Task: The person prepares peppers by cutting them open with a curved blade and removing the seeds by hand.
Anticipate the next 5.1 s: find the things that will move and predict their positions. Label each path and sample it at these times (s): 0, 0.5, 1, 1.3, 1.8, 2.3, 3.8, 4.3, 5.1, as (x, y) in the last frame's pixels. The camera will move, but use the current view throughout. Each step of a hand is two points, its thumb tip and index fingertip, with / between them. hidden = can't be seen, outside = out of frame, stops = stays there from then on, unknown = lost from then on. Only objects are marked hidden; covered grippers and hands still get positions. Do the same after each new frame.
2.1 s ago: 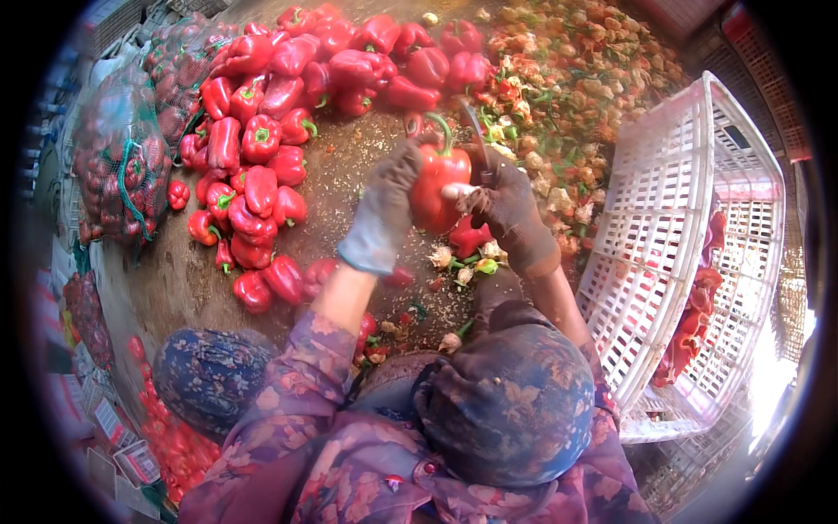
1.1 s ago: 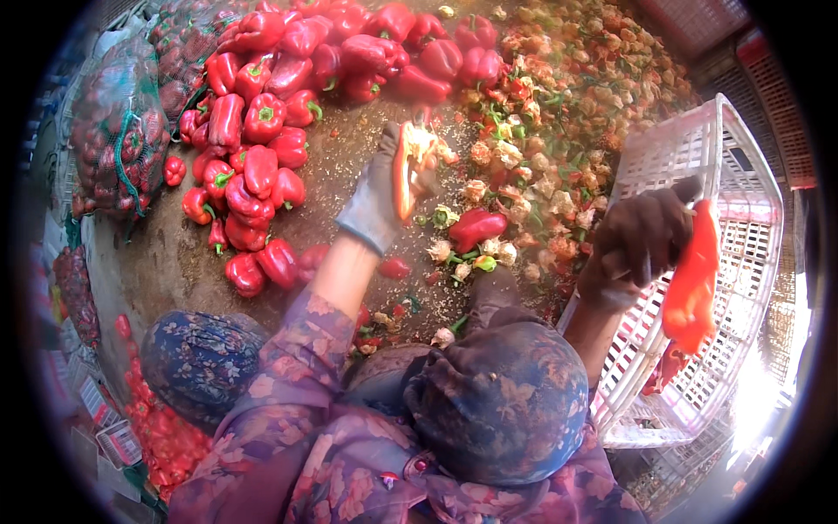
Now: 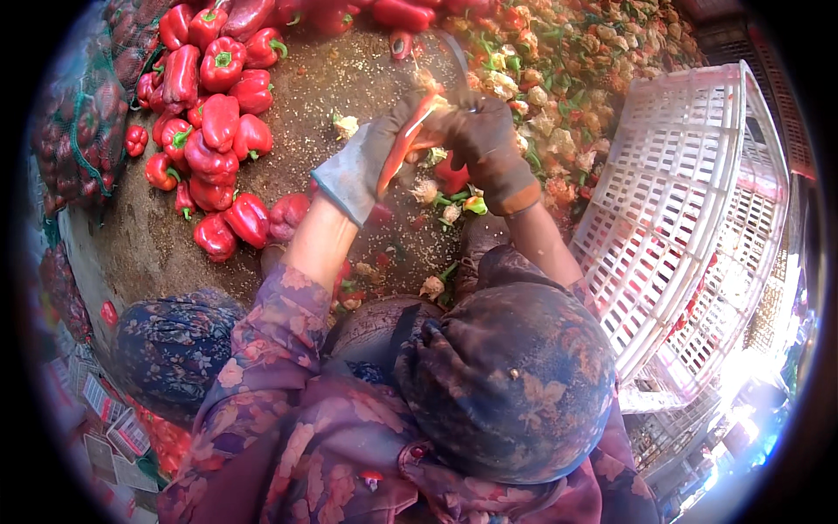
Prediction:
curved knife: (458, 63) hidden hidden hidden hidden (411, 92) (648, 100) (435, 83) (585, 59)
red bell pepper: (410, 134) (375, 135) (647, 118) hidden hidden hidden hidden hidden hidden
red bell pepper: (220, 122) (220, 122) (220, 122) (220, 122) (228, 113) (245, 91) (401, 70) (448, 165) (564, 127)
red bell pepper: (251, 136) (251, 136) (251, 136) (251, 136) (251, 136) (251, 136) (251, 136) (251, 136) (317, 98)
red pepper piece: (452, 174) (455, 168) (755, 237) (675, 362) hidden hidden hidden hidden hidden
red pepper piece: (527, 241) (527, 241) (527, 241) (527, 241) (674, 205) hidden hidden hidden hidden
left hand: (417, 100)/(443, 116) (363, 94)/(383, 114) (638, 107)/(654, 99) (524, 119)/(516, 124) (259, 133)/(240, 131) (258, 94)/(238, 88) (371, 26)/(402, 30) (438, 88)/(465, 87) (328, 100)/(306, 62)
right hand: (434, 111)/(433, 119) (471, 159)/(474, 138) (729, 246)/(727, 215) (545, 232)/(546, 220) (686, 217)/(676, 159) (404, 125)/(404, 135) (550, 131)/(573, 89) (452, 137)/(449, 89) (596, 133)/(572, 103)

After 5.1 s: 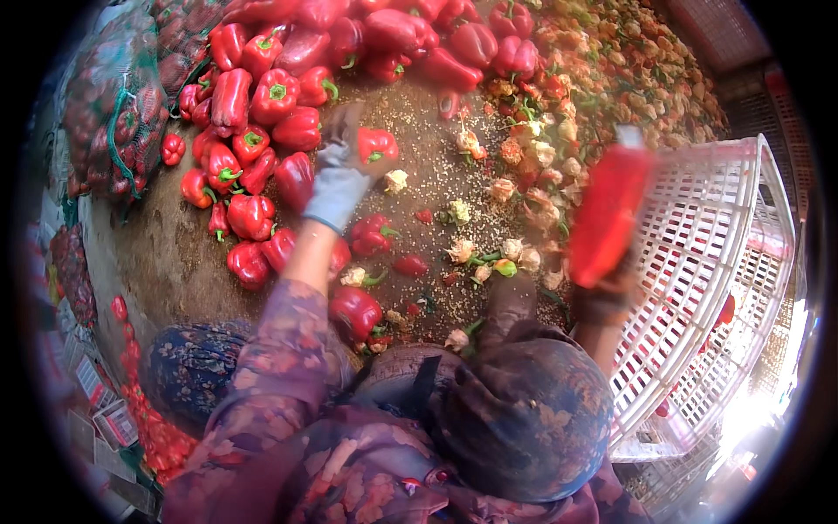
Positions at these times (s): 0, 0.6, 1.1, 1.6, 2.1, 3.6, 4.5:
curved knife: (628, 139) (458, 162) (477, 167) (491, 149) (501, 165) hidden hidden
red bell pepper: (375, 148) (419, 160) (461, 144) (498, 137) (461, 128) (471, 211) (468, 189)
left hand: (382, 149)/(364, 107) (408, 142)/(406, 136) (462, 132)/(438, 114) (483, 116)/(472, 108) (432, 104)/(455, 110) (454, 162)/(489, 166) (460, 178)/(457, 180)
right hand: (631, 212)/(612, 181) (455, 196)/(455, 198) (466, 188)/(466, 186) (480, 176)/(491, 161) (494, 181)/(512, 150) (482, 225)/(494, 168) (457, 230)/(475, 175)

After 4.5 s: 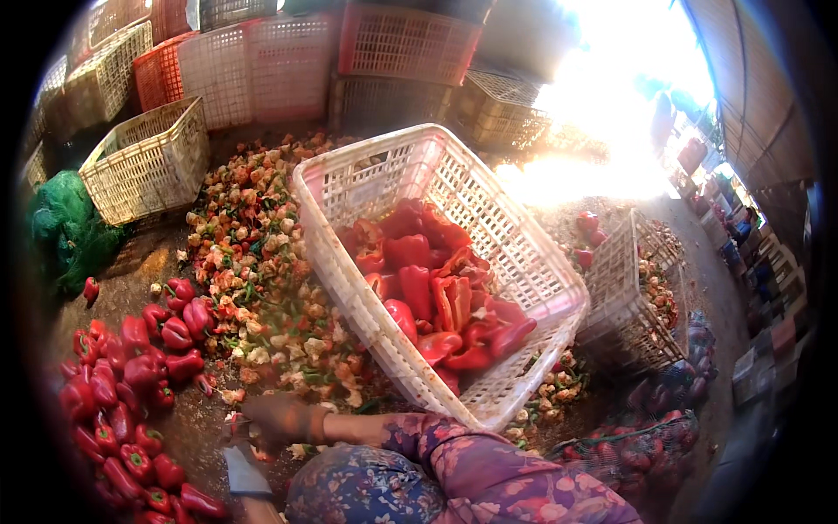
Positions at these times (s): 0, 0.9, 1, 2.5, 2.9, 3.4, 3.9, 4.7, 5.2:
curved knife: hidden (276, 340) (282, 346) (231, 378) (236, 405) (236, 407) (236, 409) (255, 337) (238, 336)
red bell pepper: (203, 502) (195, 493) (194, 493) (242, 410) (234, 424) (207, 418) (244, 447) (230, 390) hidden
red bell pepper: (144, 372) (144, 372) (144, 372) (144, 372) (144, 372) (144, 372) (144, 372) (144, 372) (162, 358)
left hand: (242, 426)/(246, 426) (191, 459)/(188, 458) (189, 467)/(186, 466) (222, 415)/(222, 396) (200, 408)/(231, 395) (177, 411)/(198, 387) (222, 421)/(245, 407) (185, 404)/(196, 391) (165, 349)/(150, 352)
right hand: (268, 452)/(242, 417) (284, 390)/(265, 362) (288, 390)/(271, 368) (249, 429)/(231, 382) (261, 443)/(228, 398) (371, 318)/(297, 264) (250, 420)/(236, 402) (265, 375)/(248, 362) (248, 359)/(248, 358)

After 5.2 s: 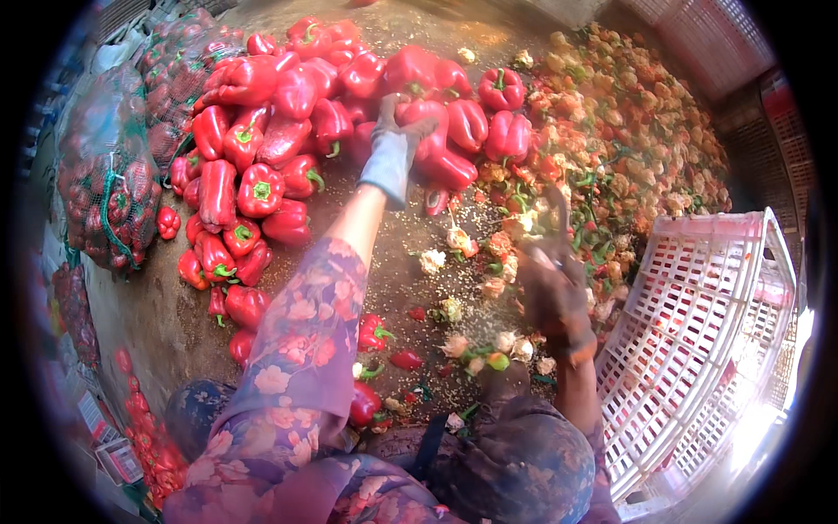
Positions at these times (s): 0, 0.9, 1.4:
curved knife: (560, 220) (544, 251) (548, 267)
red bell pepper: (422, 123) (492, 314) (494, 311)
left hand: (438, 120)/(412, 104) (492, 310)/(478, 253) (468, 264)/(482, 241)
right hand: (548, 254)/(540, 246) (498, 317)/(508, 251) (491, 330)/(517, 269)

